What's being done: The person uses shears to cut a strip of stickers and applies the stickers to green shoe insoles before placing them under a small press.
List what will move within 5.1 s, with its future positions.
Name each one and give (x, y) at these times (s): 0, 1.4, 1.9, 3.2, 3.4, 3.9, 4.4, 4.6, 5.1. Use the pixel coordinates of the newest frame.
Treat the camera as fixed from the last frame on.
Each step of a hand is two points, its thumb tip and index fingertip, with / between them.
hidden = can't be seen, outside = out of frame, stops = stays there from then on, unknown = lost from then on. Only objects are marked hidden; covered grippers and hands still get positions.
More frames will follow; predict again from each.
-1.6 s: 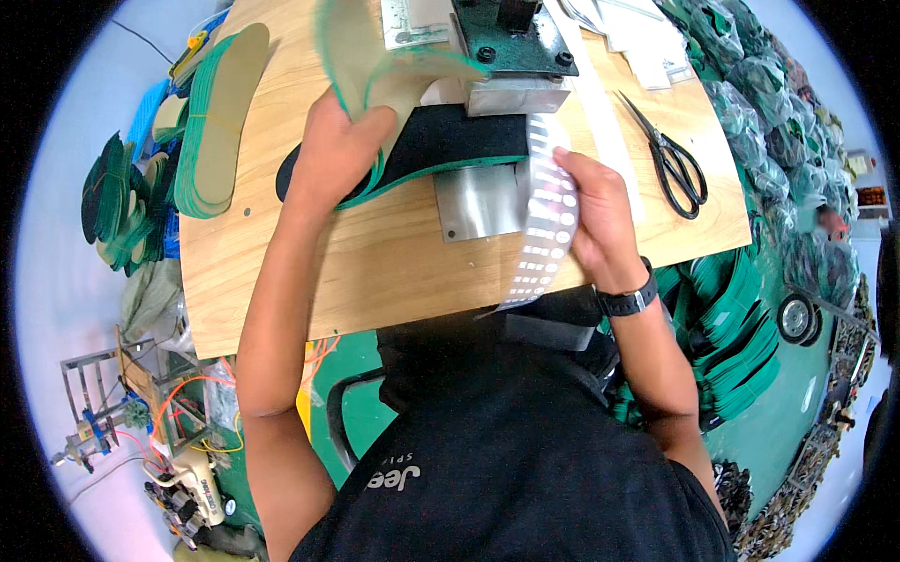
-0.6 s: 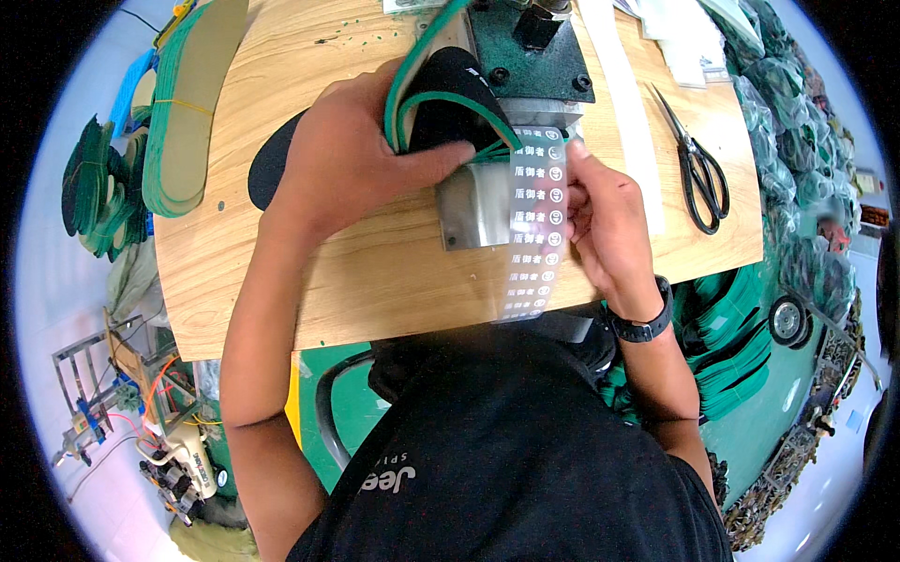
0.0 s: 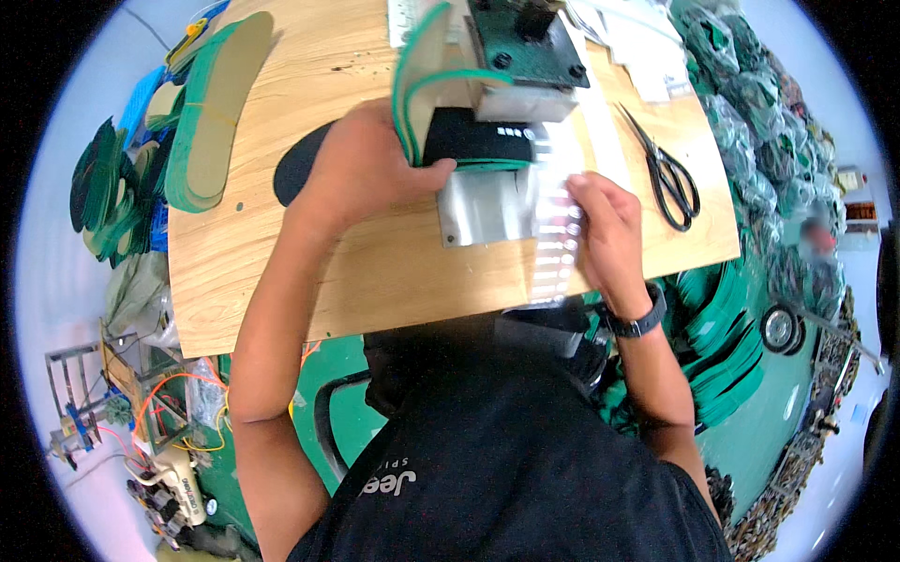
stack of green and black insoles: (419, 124) (394, 126) (428, 125) (413, 127) (406, 121) (395, 135) (420, 126) (433, 130) (406, 125)
clear strip of white logo stickers: (555, 222) (510, 216) (511, 218) (518, 226) (516, 237) (512, 223) (509, 230) (512, 232) (518, 239)
left hand: (436, 155)/(414, 133) (385, 116)/(382, 114) (442, 168)/(425, 99) (430, 161)/(420, 105) (404, 119)/(402, 92) (385, 110)/(380, 113) (428, 152)/(416, 95) (442, 173)/(433, 85) (397, 125)/(397, 101)
right hand: (577, 175)/(561, 188) (521, 166)/(514, 189) (527, 161)/(518, 193) (543, 162)/(532, 180) (551, 152)/(539, 167) (519, 158)/(522, 186) (521, 160)/(519, 191) (530, 158)/(525, 192) (545, 158)/(537, 177)

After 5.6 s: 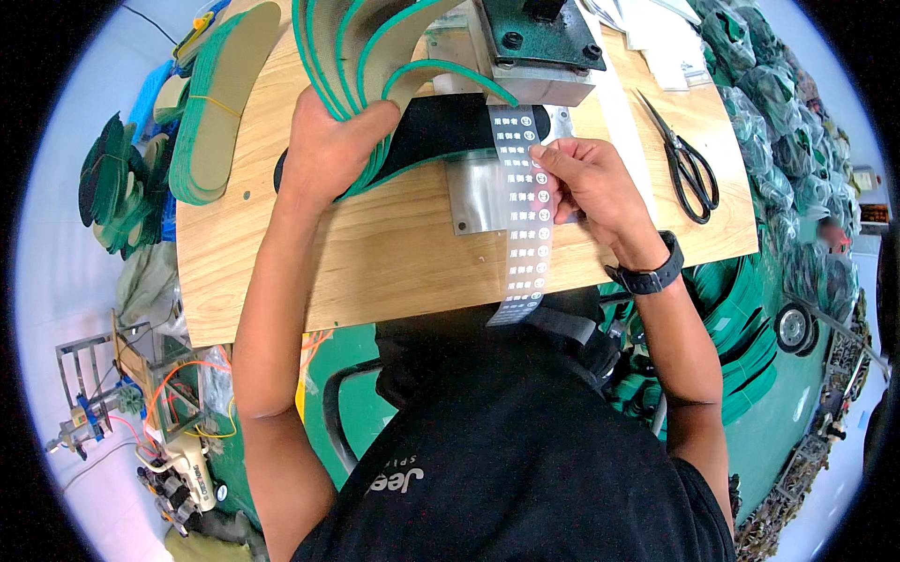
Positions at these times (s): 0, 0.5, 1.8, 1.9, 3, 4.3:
stack of green and black insoles: (401, 115) (437, 111) (408, 116) (410, 111) (392, 116) (408, 108)
left hand: (385, 106)/(382, 101) (446, 154)/(435, 69) (403, 119)/(396, 77) (409, 123)/(399, 74) (381, 104)/(371, 97) (401, 111)/(392, 74)
right hand: (537, 148)/(539, 178) (534, 148)/(542, 182) (533, 150)/(540, 180) (532, 150)/(539, 181) (540, 151)/(544, 183) (553, 158)/(554, 186)

